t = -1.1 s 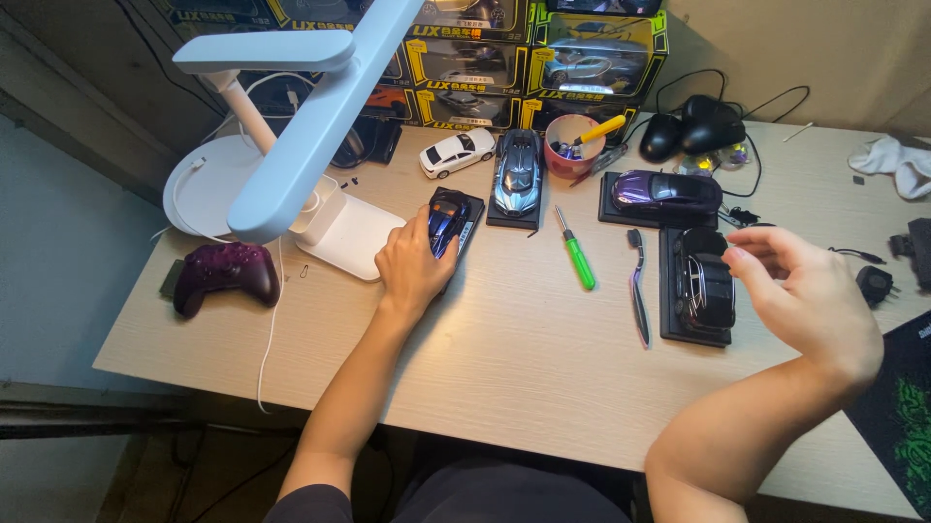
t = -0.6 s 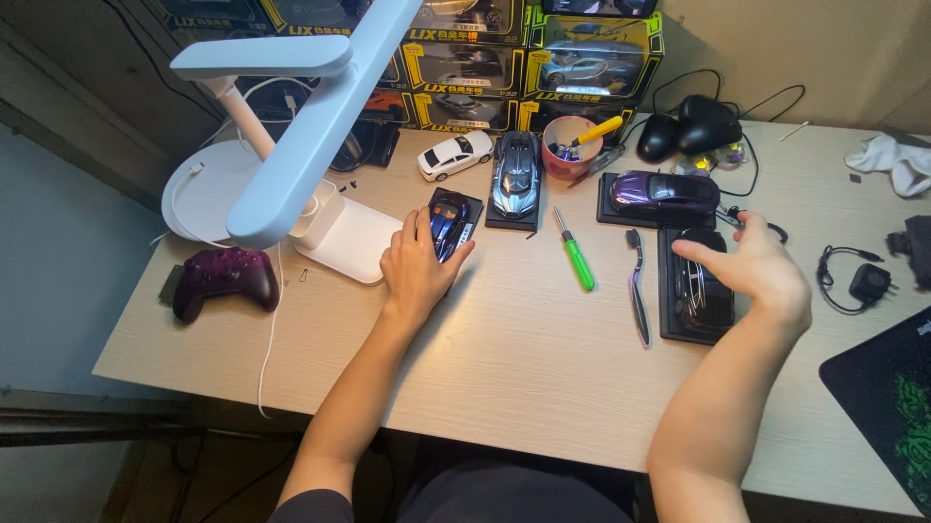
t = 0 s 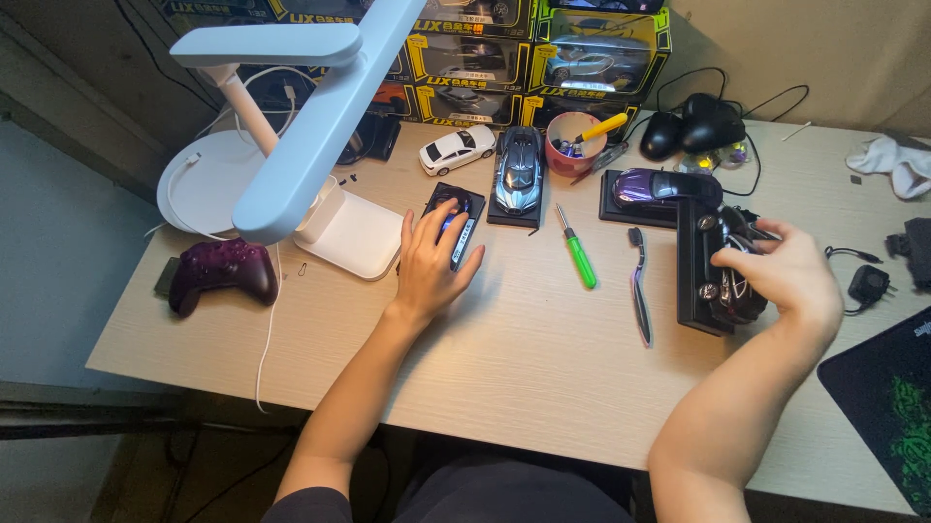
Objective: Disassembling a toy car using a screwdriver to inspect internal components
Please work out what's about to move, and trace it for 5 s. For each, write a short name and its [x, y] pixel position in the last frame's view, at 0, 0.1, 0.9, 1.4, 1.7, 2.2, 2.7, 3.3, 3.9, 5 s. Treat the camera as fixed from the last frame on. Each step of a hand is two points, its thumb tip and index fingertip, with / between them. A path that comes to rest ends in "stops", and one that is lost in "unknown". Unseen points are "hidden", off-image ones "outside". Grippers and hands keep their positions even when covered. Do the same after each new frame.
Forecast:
blue toy car on black base: [447, 227] [447, 227] [447, 224] [449, 206] [445, 205] [464, 219] [495, 238] [503, 255] [456, 224] [457, 218]
black toy SUV on black base: [717, 269] [722, 252] [727, 289] [736, 293] stops
small white toy car: [457, 148] [457, 148] [457, 148] [457, 148] [457, 148] [457, 148] [457, 148] [457, 148] [457, 148] [465, 111]
left hand: [481, 247]/[465, 215] [481, 248]/[469, 218] [460, 244]/[426, 206] [421, 203]/[443, 193] [422, 208]/[450, 201] [440, 225]/[459, 214] [466, 238]/[499, 234] [480, 237]/[509, 253] [469, 231]/[432, 198] [455, 137]/[425, 116]
right hand: [715, 256]/[753, 224] [732, 248]/[766, 208] [716, 288]/[748, 243] [600, 244]/[600, 214] [515, 265]/[510, 250] [463, 268]/[465, 235] [480, 253]/[475, 248] [489, 270]/[497, 264] [574, 252]/[572, 237] [661, 246]/[660, 229]

